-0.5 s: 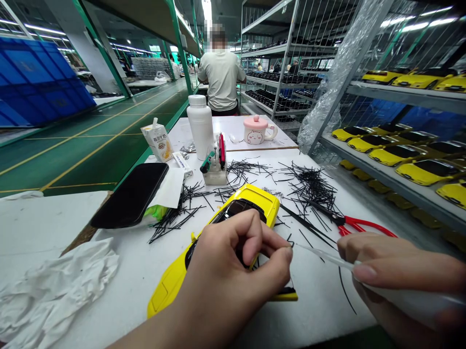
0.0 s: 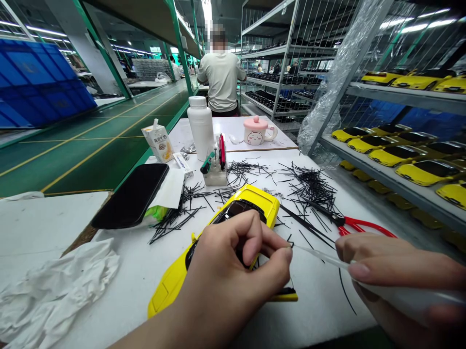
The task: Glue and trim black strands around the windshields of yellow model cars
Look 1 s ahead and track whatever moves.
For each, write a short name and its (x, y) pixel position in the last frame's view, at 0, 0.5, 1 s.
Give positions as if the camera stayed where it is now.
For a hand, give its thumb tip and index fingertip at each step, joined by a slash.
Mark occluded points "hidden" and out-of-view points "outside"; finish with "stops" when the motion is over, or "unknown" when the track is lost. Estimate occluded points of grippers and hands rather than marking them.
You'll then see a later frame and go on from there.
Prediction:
translucent white glue bottle: (411, 300) (361, 214) (347, 190)
short black strand: (291, 244) (285, 237) (287, 236)
left hand: (277, 261)/(243, 270) (275, 237)/(237, 254) (280, 239)/(239, 258)

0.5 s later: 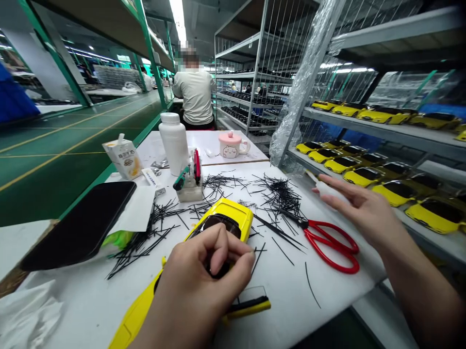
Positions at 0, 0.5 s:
translucent white glue bottle: (318, 220) (309, 198)

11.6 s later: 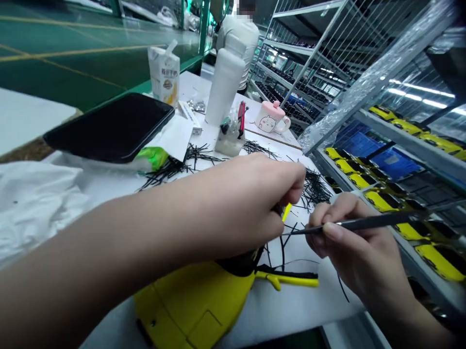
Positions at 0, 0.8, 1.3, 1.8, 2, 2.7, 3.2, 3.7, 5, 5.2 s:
black tweezers: (357, 224) (346, 235) (343, 238) (343, 238) (343, 238) (343, 238) (343, 238) (343, 238) (343, 238) (296, 264)
yellow model car: (222, 262) (224, 220) (224, 220) (224, 220) (224, 220) (224, 220) (224, 220) (224, 220) (227, 245) (228, 247)
short black strand: hidden hidden hidden (338, 184) (336, 183) (343, 190) (347, 190) (344, 202) hidden hidden
left hand: (263, 210)/(287, 210) (305, 201)/(299, 198) (312, 180)/(291, 170) (329, 185)/(325, 183) (331, 190)/(329, 190) (331, 193)/(329, 194) (335, 192)/(316, 199) (321, 206)/(323, 206) (280, 211)/(292, 219) (280, 212)/(292, 215)

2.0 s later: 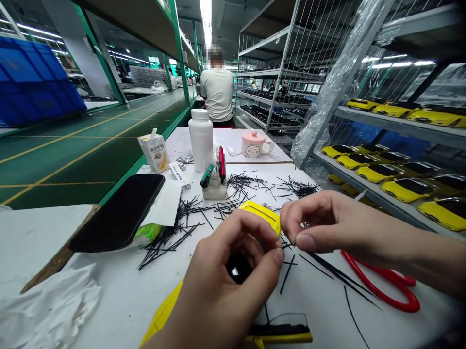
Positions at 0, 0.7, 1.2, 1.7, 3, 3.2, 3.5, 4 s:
black tweezers: (339, 273) (339, 273) (339, 273) (339, 273) (339, 273) (297, 314) (317, 296) (322, 304)
yellow model car: (222, 271) (222, 271) (222, 271) (222, 271) (229, 302) (230, 304) (230, 305) (233, 308)
short black strand: (284, 244) (289, 252) (290, 253) (291, 265) hidden hidden (270, 272) hidden
left hand: (282, 250)/(277, 254) (283, 253)/(280, 256) (285, 254)/(262, 271) (277, 268)/(261, 284) (260, 265)/(269, 273) (261, 264)/(267, 270) (259, 266)/(268, 267) (253, 264)/(262, 257)
right hand: (288, 252)/(291, 251) (288, 256)/(291, 255) (291, 255)/(296, 256) (301, 254)/(312, 279) (318, 280)/(332, 288) (288, 278)/(284, 272) (280, 274)/(278, 283) (281, 290)/(277, 303)

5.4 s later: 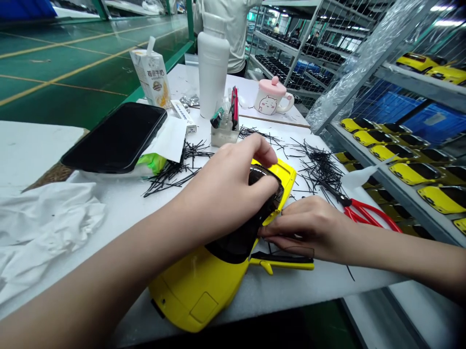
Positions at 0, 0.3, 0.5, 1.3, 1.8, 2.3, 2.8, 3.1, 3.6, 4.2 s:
translucent white glue bottle: (355, 180) (355, 180) (355, 180) (355, 180) (355, 180) (355, 180) (355, 180) (355, 180) (355, 180) (358, 170)
red-handled scissors: (358, 210) (358, 210) (358, 210) (361, 214) (387, 245) (350, 250) (347, 248) (346, 248) (364, 245) (365, 213)
black tweezers: (295, 238) (305, 231) (311, 227) (333, 213) stops
yellow model car: (227, 242) (235, 236) stops
short black strand: hidden hidden (291, 234) (300, 213) (298, 205) (296, 202) (296, 201) (296, 202) (298, 204) hidden
left hand: (263, 181)/(274, 171) (275, 227)/(287, 226) (282, 230)/(295, 230) (295, 211)/(284, 208) (290, 200)/(272, 194) (289, 203)/(269, 197) (290, 199)/(271, 194) (288, 200)/(269, 195) (290, 202)/(266, 194) (288, 194)/(253, 181)
right hand: (269, 238)/(259, 242) (286, 248)/(275, 249) (299, 241)/(288, 241) (366, 225)/(361, 217) (370, 256)/(379, 235) (337, 258)/(338, 245) (332, 257)/(338, 244) (334, 254)/(336, 242) (355, 249)/(351, 238) (355, 166)/(355, 164)

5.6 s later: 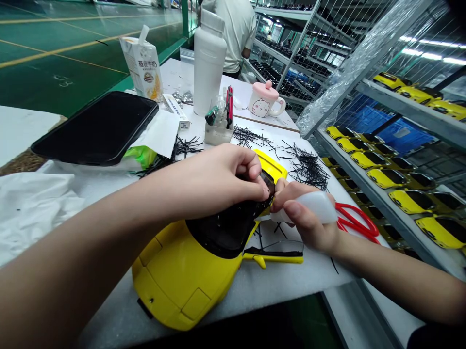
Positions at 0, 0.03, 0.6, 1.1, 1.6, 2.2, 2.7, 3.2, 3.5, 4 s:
translucent white glue bottle: (309, 208) (310, 208) (318, 208) (362, 174) (350, 188) stops
black tweezers: (324, 212) (324, 212) (324, 212) (324, 212) (326, 209) hidden hidden (316, 196) (300, 193) (308, 196)
yellow model car: (215, 238) (215, 237) (214, 237) (226, 230) (226, 230) (226, 230) (226, 230) (216, 242) stops
short black strand: hidden hidden hidden hidden (289, 206) (290, 210) (291, 219) hidden hidden hidden
left hand: (273, 194)/(249, 187) (273, 194)/(249, 187) (275, 194)/(250, 185) (285, 197)/(260, 198) (285, 205)/(266, 204) (281, 212)/(270, 209) (278, 206)/(267, 200) (254, 175)/(255, 168) (251, 177)/(256, 170) (256, 174)/(258, 171)
right hand: (282, 205)/(277, 221) (282, 205)/(278, 222) (282, 203)/(278, 220) (347, 173)/(340, 164) (331, 221)/(332, 222) (336, 222)/(360, 212) (329, 220)/(348, 216) (283, 225)/(288, 224) (280, 225)/(284, 222) (280, 225)/(284, 219)

